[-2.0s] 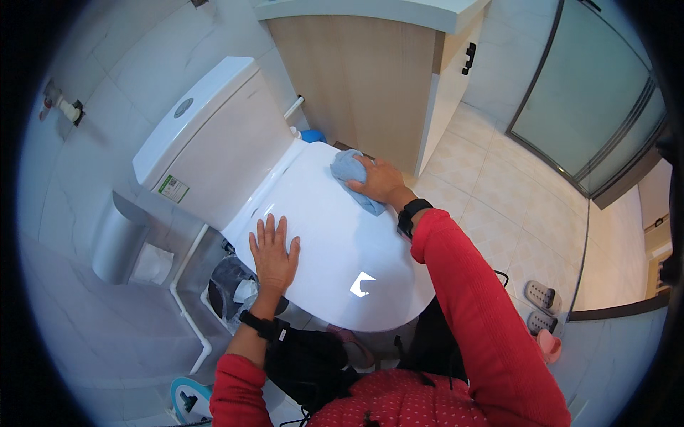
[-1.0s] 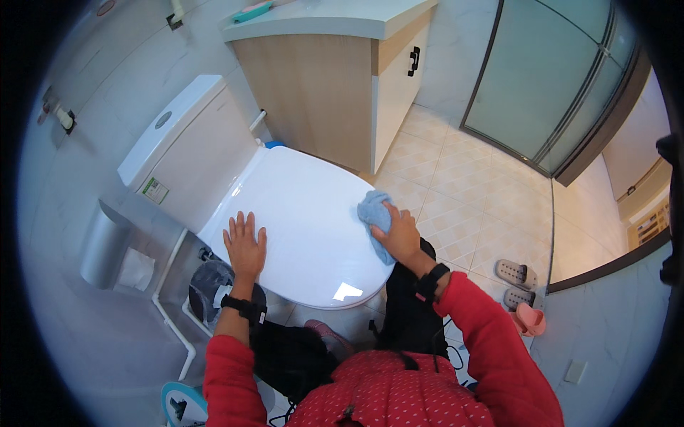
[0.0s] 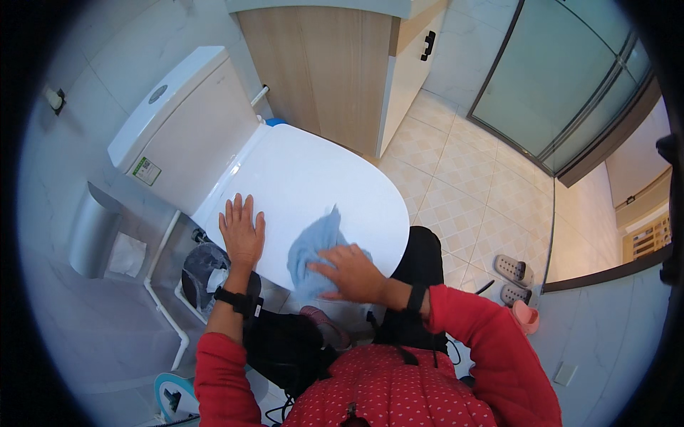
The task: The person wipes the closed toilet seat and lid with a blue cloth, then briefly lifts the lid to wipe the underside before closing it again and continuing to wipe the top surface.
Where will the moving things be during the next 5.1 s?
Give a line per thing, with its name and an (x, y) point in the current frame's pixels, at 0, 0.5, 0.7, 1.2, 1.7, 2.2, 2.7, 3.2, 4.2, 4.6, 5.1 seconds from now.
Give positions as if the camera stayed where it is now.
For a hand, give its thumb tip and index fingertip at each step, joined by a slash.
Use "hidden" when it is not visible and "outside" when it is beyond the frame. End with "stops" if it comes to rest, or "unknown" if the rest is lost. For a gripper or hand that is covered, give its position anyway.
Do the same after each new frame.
light blue cloth: (317, 254) (366, 194) (362, 192) (377, 226) (320, 223) (307, 213) (247, 192) (232, 221) (235, 217) (257, 172) (261, 170)
left hand: (259, 217)/(247, 198) (258, 216)/(247, 198) (258, 216)/(246, 199) (257, 215)/(246, 198) (262, 216)/(252, 202) (345, 245)/(338, 211) (266, 196)/(247, 175) (238, 222)/(214, 210) (246, 217)/(219, 203) (264, 170)/(249, 155) (265, 166)/(249, 152)
right hand: (323, 293)/(311, 262) (358, 221)/(362, 192) (358, 209)/(366, 181) (369, 256)/(378, 224) (317, 272)/(309, 240) (377, 206)/(373, 189) (378, 206)/(374, 189) (377, 205)/(374, 188) (379, 207)/(375, 192) stops

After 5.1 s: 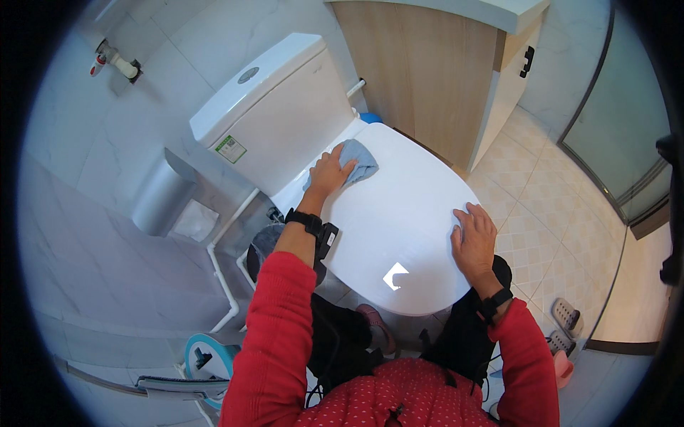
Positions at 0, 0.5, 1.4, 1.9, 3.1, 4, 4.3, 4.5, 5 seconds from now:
light blue cloth: (351, 164) (331, 184) (412, 269) (438, 269) (468, 215) (444, 188) (399, 158) (382, 153) (380, 179)
left hand: (356, 162)/(340, 145) (339, 188)/(326, 169) (413, 317)/(431, 286) (407, 264)/(418, 234) (353, 224)/(347, 203) (359, 229)/(352, 208) stops
right hand: (459, 230)/(459, 213) (458, 227)/(459, 211) (456, 226)/(458, 212) (422, 317)/(430, 282) (462, 223)/(482, 199) (440, 198)/(451, 171) (394, 171)/(405, 145) (374, 170)/(382, 142) (368, 216)/(369, 188)

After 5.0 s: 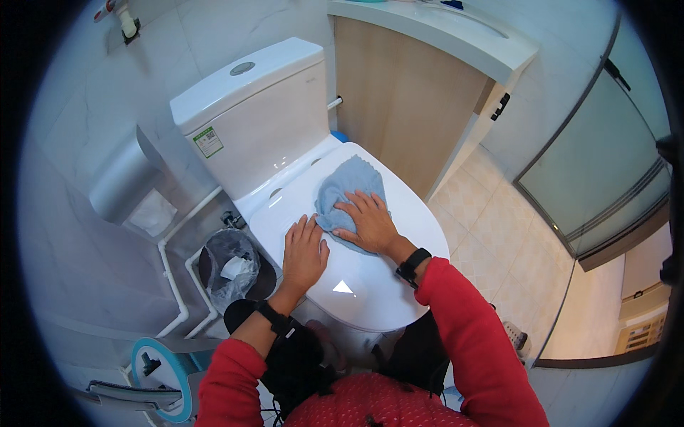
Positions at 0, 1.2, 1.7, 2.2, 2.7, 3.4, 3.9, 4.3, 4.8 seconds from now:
light blue cloth: (351, 197) (377, 301) (425, 228) (406, 291) (378, 303) (396, 265) (360, 287) (311, 263) (308, 193)
left hand: (323, 245)/(320, 225) (316, 239)/(316, 221) (314, 239)/(316, 221) (318, 238)/(316, 220) (315, 239)/(316, 220) (318, 239)/(317, 222) (366, 288)/(363, 259) (329, 275)/(326, 246) (321, 199)/(316, 173)
right hand: (335, 232)/(338, 205) (375, 322)/(368, 300) (421, 247)/(433, 224) (398, 317)/(401, 293) (378, 332)/(368, 312) (388, 287)/(392, 261) (392, 260)/(389, 239) (421, 255)/(421, 241) (421, 258)/(420, 243)

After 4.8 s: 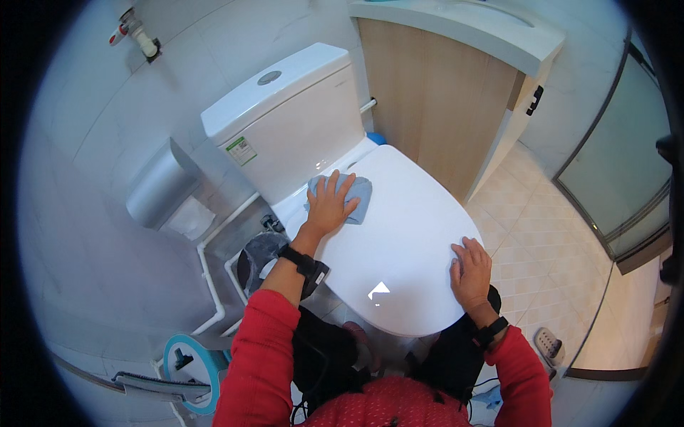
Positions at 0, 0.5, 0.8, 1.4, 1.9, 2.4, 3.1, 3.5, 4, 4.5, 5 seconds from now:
light blue cloth: (344, 197) (350, 191) (319, 218) (328, 231) (376, 172) (356, 181) (308, 229) (339, 289) (391, 307) (442, 300) (450, 240)
left hand: (357, 203)/(352, 177) (357, 195)/(352, 172) (331, 222)/(322, 198) (343, 239)/(338, 210) (388, 176)/(384, 152) (361, 183)/(354, 161) (313, 231)/(300, 209) (345, 300)/(335, 270) (390, 337)/(415, 312) (427, 314)/(441, 278) (347, 248)/(343, 222)
right hand: (457, 262)/(457, 247) (457, 262)/(457, 247) (458, 260)/(458, 246) (458, 262)/(458, 248) (457, 264)/(457, 248) (458, 262)/(457, 247) (459, 259)/(459, 246) (457, 258)/(458, 246) (455, 258)/(457, 246) (432, 326)/(442, 301) (447, 267)/(456, 239)

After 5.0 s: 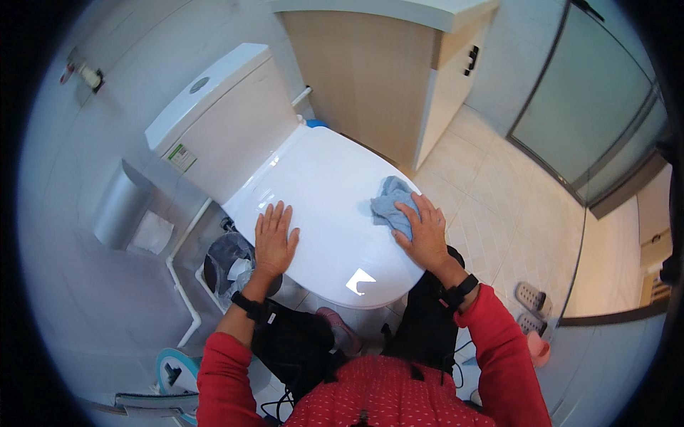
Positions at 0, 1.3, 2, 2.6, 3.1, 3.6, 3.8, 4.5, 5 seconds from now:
light blue cloth: (393, 206) (308, 133) (252, 188) (293, 154) (305, 146) (303, 149) (289, 159) (303, 141) (382, 130)
left hand: (296, 232)/(287, 208) (357, 240)/(352, 209) (367, 241)/(365, 211) (354, 239)/(357, 212) unknown
right hand: (396, 234)/(399, 205) (315, 137)/(316, 124) (255, 195)/(255, 182) (298, 151)/(295, 143) (303, 140)/(306, 132) (299, 141)/(302, 135) (288, 154)/(290, 149) (310, 136)/(307, 125) (378, 137)/(387, 125)

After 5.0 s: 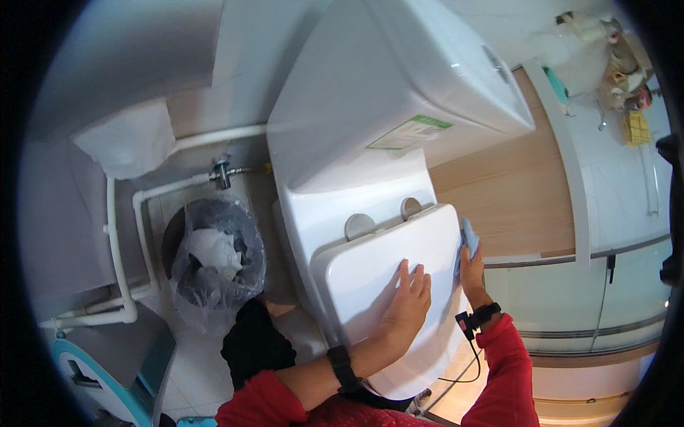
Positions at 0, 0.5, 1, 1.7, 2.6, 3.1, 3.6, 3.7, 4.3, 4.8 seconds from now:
light blue cloth: (468, 241) (512, 107) (500, 61) outside (458, 21) (422, 261) (449, 333) (445, 333) (512, 343) (435, 351)
white toilet lid: (395, 294) (395, 294) (395, 294) (395, 294) (395, 294) (395, 294) (395, 294) (395, 294) (444, 299) (451, 138)
left hand: (412, 311)/(426, 288) (404, 307)/(418, 283) (403, 312)/(417, 287) (408, 322)/(420, 299) (377, 388)/(412, 366) (386, 388)/(405, 382) (374, 388)/(407, 381) (371, 388)/(405, 380) (454, 394)/(488, 392) (603, 242)/(637, 204)
right hand: (464, 247)/(472, 238) (527, 121)/(534, 105) (502, 66)/(507, 62) (430, 9)/outside (442, 23)/(450, 0) (443, 266)/(436, 239) (451, 339)/(461, 327) (451, 339)/(457, 327) (518, 354)/(511, 330) (430, 361)/(449, 347)

